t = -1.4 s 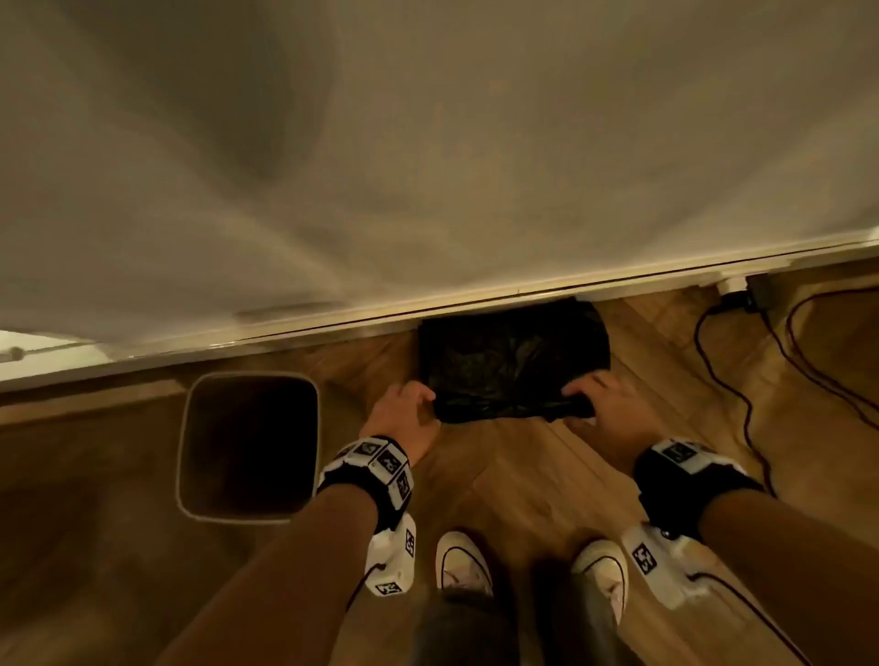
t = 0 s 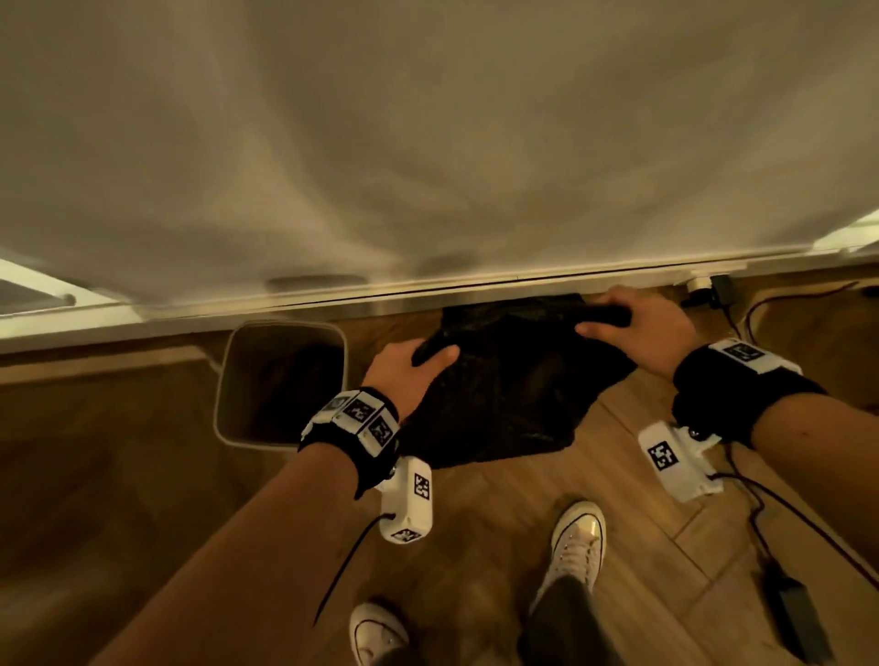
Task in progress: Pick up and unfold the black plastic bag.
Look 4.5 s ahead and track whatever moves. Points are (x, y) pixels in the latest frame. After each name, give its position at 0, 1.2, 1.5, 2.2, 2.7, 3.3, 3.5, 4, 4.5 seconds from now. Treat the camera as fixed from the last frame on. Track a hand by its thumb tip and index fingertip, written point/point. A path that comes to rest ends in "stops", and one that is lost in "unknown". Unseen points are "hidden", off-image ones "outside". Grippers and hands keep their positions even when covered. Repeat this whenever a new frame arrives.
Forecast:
black plastic bag: (511, 378) (526, 400) (557, 414) (522, 406) (511, 452) (497, 387) (485, 391) (481, 356) (489, 362)
left hand: (456, 345)/(450, 358) (491, 370)/(489, 332) (464, 367)/(454, 315) (446, 296)/(437, 283) (554, 368)/(546, 320) (466, 260)/(469, 255) (435, 253)/(437, 242) (564, 444)/(493, 337) (514, 337)/(503, 321)
right hand: (579, 326)/(592, 310) (555, 312)/(543, 316) (610, 298)/(604, 315) (653, 359)/(648, 353) (549, 354)/(553, 347) (578, 418)/(586, 340) (566, 393)/(555, 347) (582, 272)/(555, 252) (559, 347)/(542, 316)

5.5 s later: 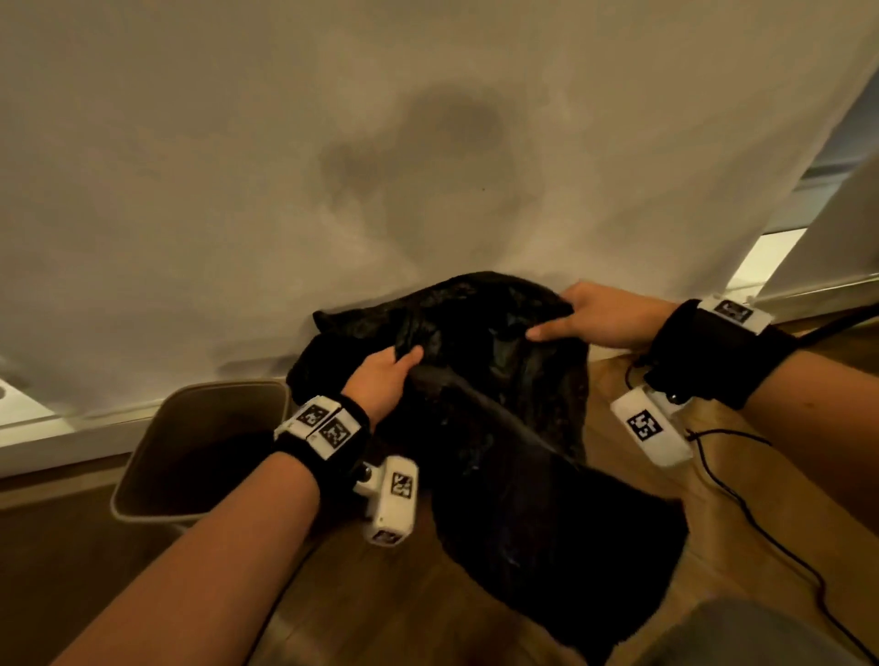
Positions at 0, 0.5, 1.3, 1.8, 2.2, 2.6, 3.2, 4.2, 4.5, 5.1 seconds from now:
black plastic bag: (501, 433) (566, 388) (460, 416) (454, 329) (459, 377) (432, 409) (424, 398) (435, 459) (428, 472) (432, 450)
left hand: (426, 346)/(434, 361) (329, 358)/(335, 334) (446, 276)/(437, 273) (386, 206)/(385, 217) (415, 305)/(370, 243) (434, 290)/(422, 306) (315, 318)/(368, 334) (309, 326)/(307, 278) (384, 360)/(380, 372) (304, 328)/(342, 334)
right hand: (525, 334)/(528, 339) (564, 227)/(569, 247) (472, 256)/(479, 234) (485, 172)/(480, 214) (514, 272)/(526, 288) (403, 311)/(397, 321) (470, 288)/(449, 307) (446, 334)/(438, 356) (363, 280)/(396, 259) (485, 385)/(470, 387)

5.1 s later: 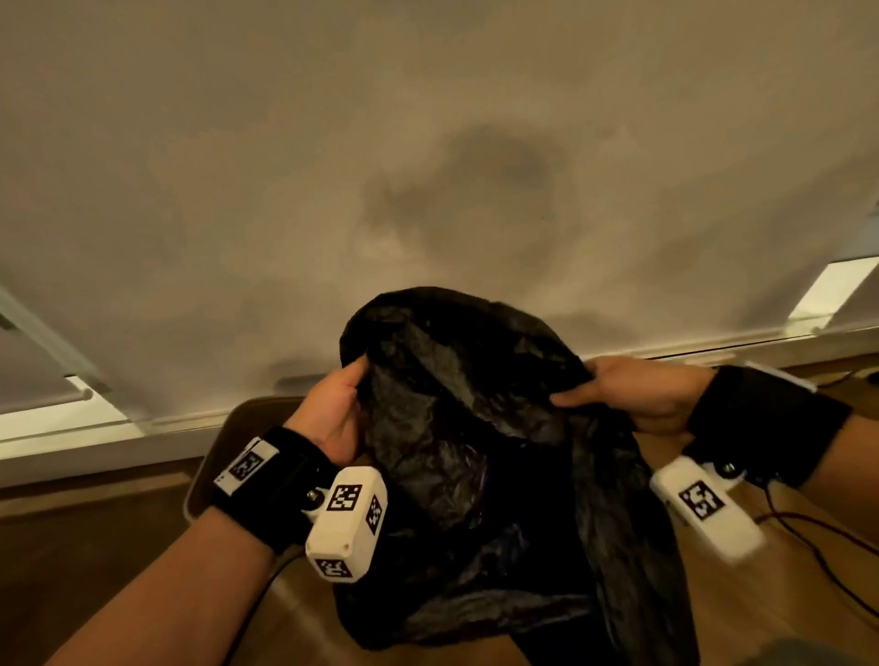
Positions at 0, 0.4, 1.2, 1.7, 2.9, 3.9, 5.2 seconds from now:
black plastic bag: (501, 474) (511, 480) (526, 481) (508, 420) (532, 503) (500, 478) (513, 492)
left hand: (380, 349)/(415, 355) (368, 370)/(367, 353) (400, 329)/(428, 351) (332, 286)/(329, 282) (381, 350)/(392, 365) (399, 328)/(421, 372) (384, 389)/(380, 410)
right hand: (554, 411)/(536, 412) (592, 328)/(578, 348) (582, 373)/(567, 308) (595, 307)/(589, 316) (513, 355)/(518, 381) (510, 365)/(491, 377) (535, 319)/(519, 343)

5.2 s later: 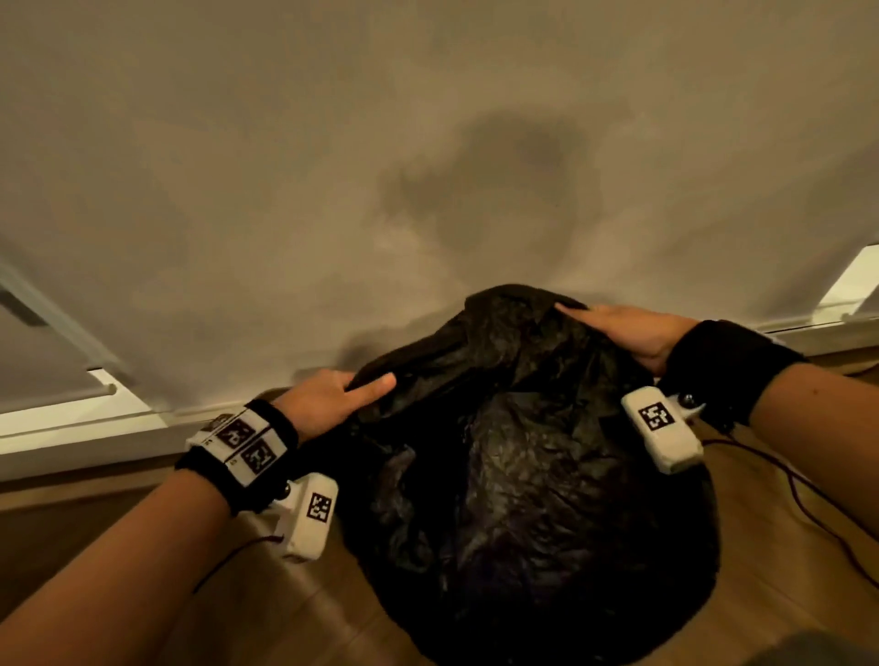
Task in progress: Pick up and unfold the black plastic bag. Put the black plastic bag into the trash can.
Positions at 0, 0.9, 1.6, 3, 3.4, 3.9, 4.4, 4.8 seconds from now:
black plastic bag: (529, 481) (472, 396) (476, 329) (206, 372) (200, 359) (307, 452) (301, 430) (300, 436)
left hand: (399, 377)/(394, 400) (398, 332)/(399, 339) (359, 277)/(338, 248) (68, 303)/(93, 307) (64, 295)/(82, 304) (211, 425)/(209, 430) (214, 414)/(200, 396) (207, 436)/(209, 453)
right hand: (550, 307)/(533, 331) (541, 337)/(499, 365) (562, 235)/(543, 228) (248, 220)/(231, 264) (241, 224)/(216, 247) (348, 374)/(350, 385) (319, 352)/(338, 337) (327, 371)/(383, 363)

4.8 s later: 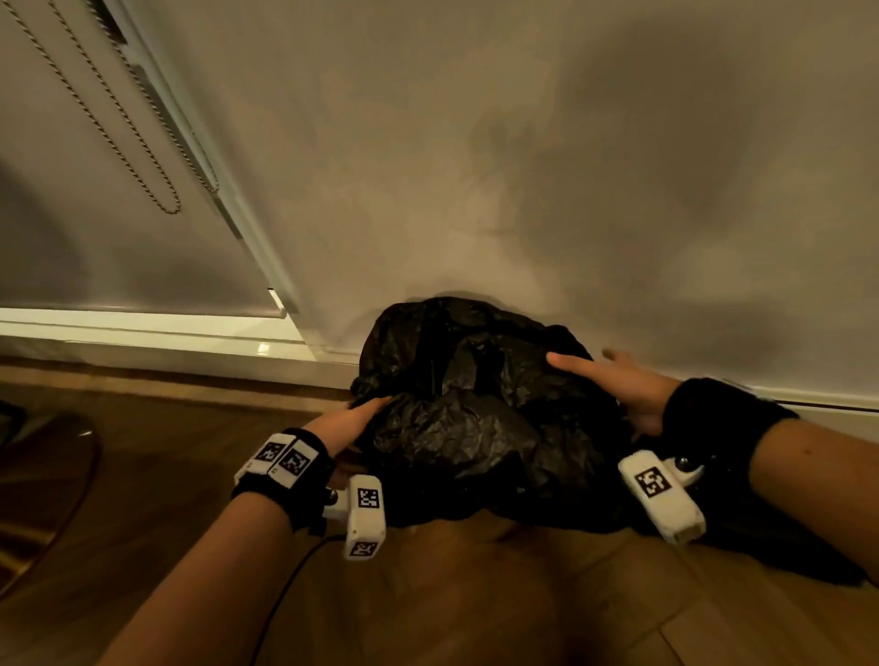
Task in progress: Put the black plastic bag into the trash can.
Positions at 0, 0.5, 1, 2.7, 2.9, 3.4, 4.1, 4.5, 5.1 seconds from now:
black plastic bag: (488, 419) (500, 369) (437, 310) (425, 397) (444, 397) (487, 438) (491, 444) (483, 438) (514, 472)
left hand: (394, 394)/(383, 409) (492, 284)/(452, 256) (371, 262)/(394, 263) (373, 376)/(366, 334) (400, 377)/(379, 330) (424, 409)/(393, 366) (419, 443)/(426, 416) (415, 433)/(425, 407) (426, 489)/(427, 455)
right hand: (549, 357)/(584, 356) (497, 251)/(476, 274) (516, 355)/(528, 249) (487, 447)/(479, 442) (534, 308)/(522, 295) (502, 397)/(501, 372) (551, 396)/(533, 400) (543, 388)/(517, 378) (570, 429)/(546, 423)

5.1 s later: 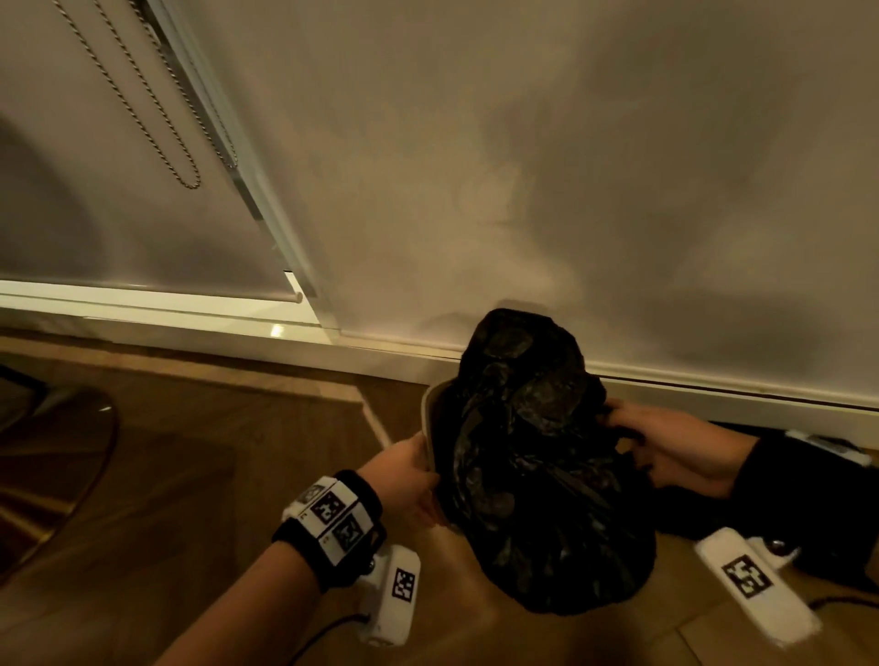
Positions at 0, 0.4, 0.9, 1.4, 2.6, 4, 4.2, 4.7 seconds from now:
black plastic bag: (538, 464) (576, 484) (546, 519) (560, 502) (549, 518) (522, 464) (527, 448) (517, 467)
left hand: (446, 478)/(447, 443) (525, 483)/(523, 400) (482, 448)/(472, 450) (466, 430)/(472, 425) (460, 437)/(438, 454) (429, 407)/(451, 423) (424, 429)/(421, 406) (410, 456)/(414, 411)
right hand: (599, 422)/(573, 415) (558, 375)/(548, 337) (528, 446)/(533, 459) (621, 412)/(579, 381) (550, 487)/(515, 471) (582, 569)/(542, 541) (578, 465)/(550, 466) (481, 435)/(465, 404)

